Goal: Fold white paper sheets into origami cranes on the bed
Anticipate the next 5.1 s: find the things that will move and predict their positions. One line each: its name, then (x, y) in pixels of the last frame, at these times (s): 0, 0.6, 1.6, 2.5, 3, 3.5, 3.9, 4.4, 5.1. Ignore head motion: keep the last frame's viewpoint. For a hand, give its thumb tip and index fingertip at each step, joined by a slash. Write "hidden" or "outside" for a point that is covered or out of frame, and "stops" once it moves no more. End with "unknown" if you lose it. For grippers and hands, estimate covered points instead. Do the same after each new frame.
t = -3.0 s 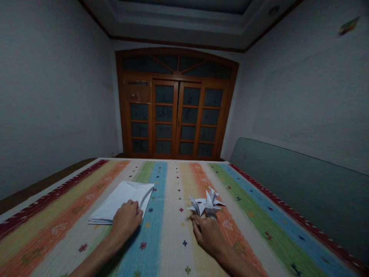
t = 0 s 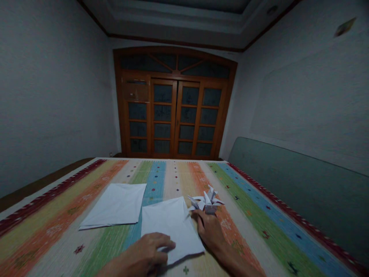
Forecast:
white paper sheet: (170, 228) (170, 234) (168, 239) (168, 238) (172, 240) (166, 243) (166, 236) (169, 228) (169, 231)
left hand: (150, 276)/outside outside (163, 257)/(173, 229) (141, 254)/(156, 235) (141, 249)/(154, 237) (128, 257)/(154, 243) (136, 247)/(151, 238) (147, 235)/(149, 227) (147, 245)/(152, 239)
right hand: (199, 217)/(192, 214) (185, 254)/(175, 240) (180, 259)/(174, 228) (190, 241)/(183, 224) (196, 238)/(185, 225) (197, 245)/(184, 242) (195, 235)/(188, 238) (193, 232)/(195, 238) (191, 243)/(188, 237)

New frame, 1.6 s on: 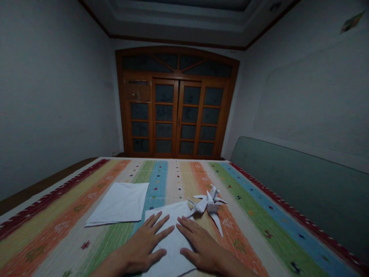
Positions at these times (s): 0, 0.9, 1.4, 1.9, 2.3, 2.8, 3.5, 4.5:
white paper sheet: (170, 237) (170, 235) (174, 238) (168, 241) (168, 233) (171, 226) (171, 229) (171, 234)
left hand: (165, 254)/(175, 227) (144, 251)/(159, 233) (144, 246)/(157, 235) (131, 253)/(156, 240) (139, 244)/(154, 235) (149, 232)/(151, 225) (150, 242)/(154, 236) (155, 237)/(160, 237)
right hand: (182, 256)/(176, 226) (191, 239)/(184, 222) (198, 236)/(187, 223) (198, 243)/(185, 239) (197, 234)/(190, 236) (194, 231)/(197, 236) (193, 241)/(190, 235) (191, 257)/(183, 246)

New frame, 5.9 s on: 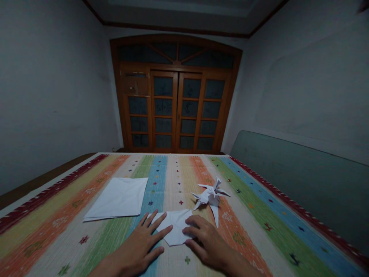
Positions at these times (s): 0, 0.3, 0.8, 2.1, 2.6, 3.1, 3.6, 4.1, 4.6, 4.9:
white paper sheet: (175, 227) (175, 228) (176, 229) (174, 236) (172, 235) (172, 235) (172, 234) (172, 233) (170, 230) (175, 233)
left hand: (163, 250)/(173, 227) (163, 249)/(171, 226) (155, 231)/(165, 230) (159, 249)/(172, 230) (162, 254)/(174, 233) (161, 253)/(172, 234) (159, 247)/(170, 233) (158, 241)/(171, 231) (158, 238)/(172, 233) (160, 236)/(172, 231)
right hand: (188, 242)/(183, 235) (185, 240)/(183, 239) (193, 232)/(195, 216) (190, 243)/(178, 226) (185, 260)/(172, 240) (186, 250)/(176, 237) (186, 249)/(176, 237) (184, 247)/(174, 237) (181, 248)/(171, 234) (185, 243)/(178, 223)

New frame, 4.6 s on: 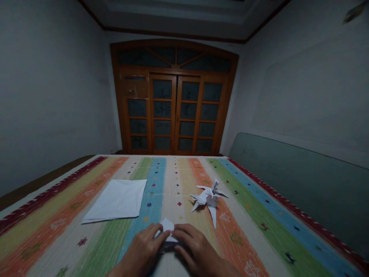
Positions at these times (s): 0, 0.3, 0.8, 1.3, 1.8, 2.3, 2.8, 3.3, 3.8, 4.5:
white paper sheet: (168, 232) (173, 234) (170, 245) (167, 250) (166, 251) (169, 249) (169, 249) (170, 249) (173, 249) (170, 251)
left hand: (157, 239)/(170, 234) (158, 237)/(171, 232) (159, 233)/(167, 232) (145, 247)/(169, 234) (148, 255)/(169, 235) (153, 258)/(161, 240) (154, 249)/(163, 242) (156, 239)/(162, 238) (162, 237)/(167, 229) (159, 243)/(168, 233)
right hand: (180, 249)/(170, 235) (184, 244)/(176, 225) (183, 241)/(175, 226) (184, 258)/(168, 242) (186, 263)/(169, 242) (187, 247)/(175, 242) (184, 244)/(179, 248) (185, 242)/(177, 232) (187, 242)/(175, 226) (185, 249)/(175, 225)

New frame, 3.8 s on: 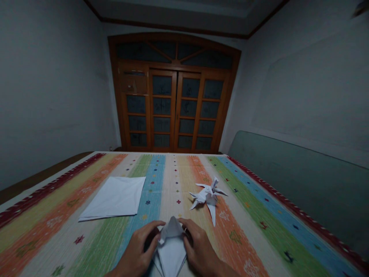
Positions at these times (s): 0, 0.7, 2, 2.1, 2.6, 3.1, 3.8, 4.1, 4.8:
white paper sheet: (171, 246) (169, 248) (168, 251) (168, 251) (169, 250) (169, 251) (168, 253) stops
left hand: (161, 235)/(166, 226) (158, 241)/(167, 231) (160, 247)/(168, 233) (160, 247)/(168, 236) (162, 243)/(166, 231) (164, 244)/(170, 230) (163, 247)/(165, 231) (163, 242)/(166, 237) (162, 241)/(168, 247)
right hand: (185, 240)/(174, 223) (184, 246)/(173, 223) (180, 250)/(170, 233) (180, 249)/(171, 233) (175, 240)/(172, 240) (176, 247)/(170, 229) (175, 249)/(171, 239) (176, 248)/(176, 248) (177, 248)/(172, 247)

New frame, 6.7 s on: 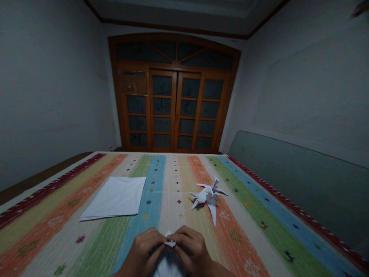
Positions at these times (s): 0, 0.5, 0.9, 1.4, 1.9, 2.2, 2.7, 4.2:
left hand: (164, 242)/(169, 250) (163, 242)/(167, 242) (155, 253)/(162, 247) (156, 250)/(162, 249) (153, 256)/(160, 257) (160, 270)/(160, 268) outside (149, 267)/(157, 270)
right hand: (175, 244)/(166, 241) (174, 256)/(167, 238) (176, 248)/(168, 237) (177, 248)/(168, 243) (175, 258)/(165, 257) (173, 268)/(166, 262) outside/(167, 276) outside

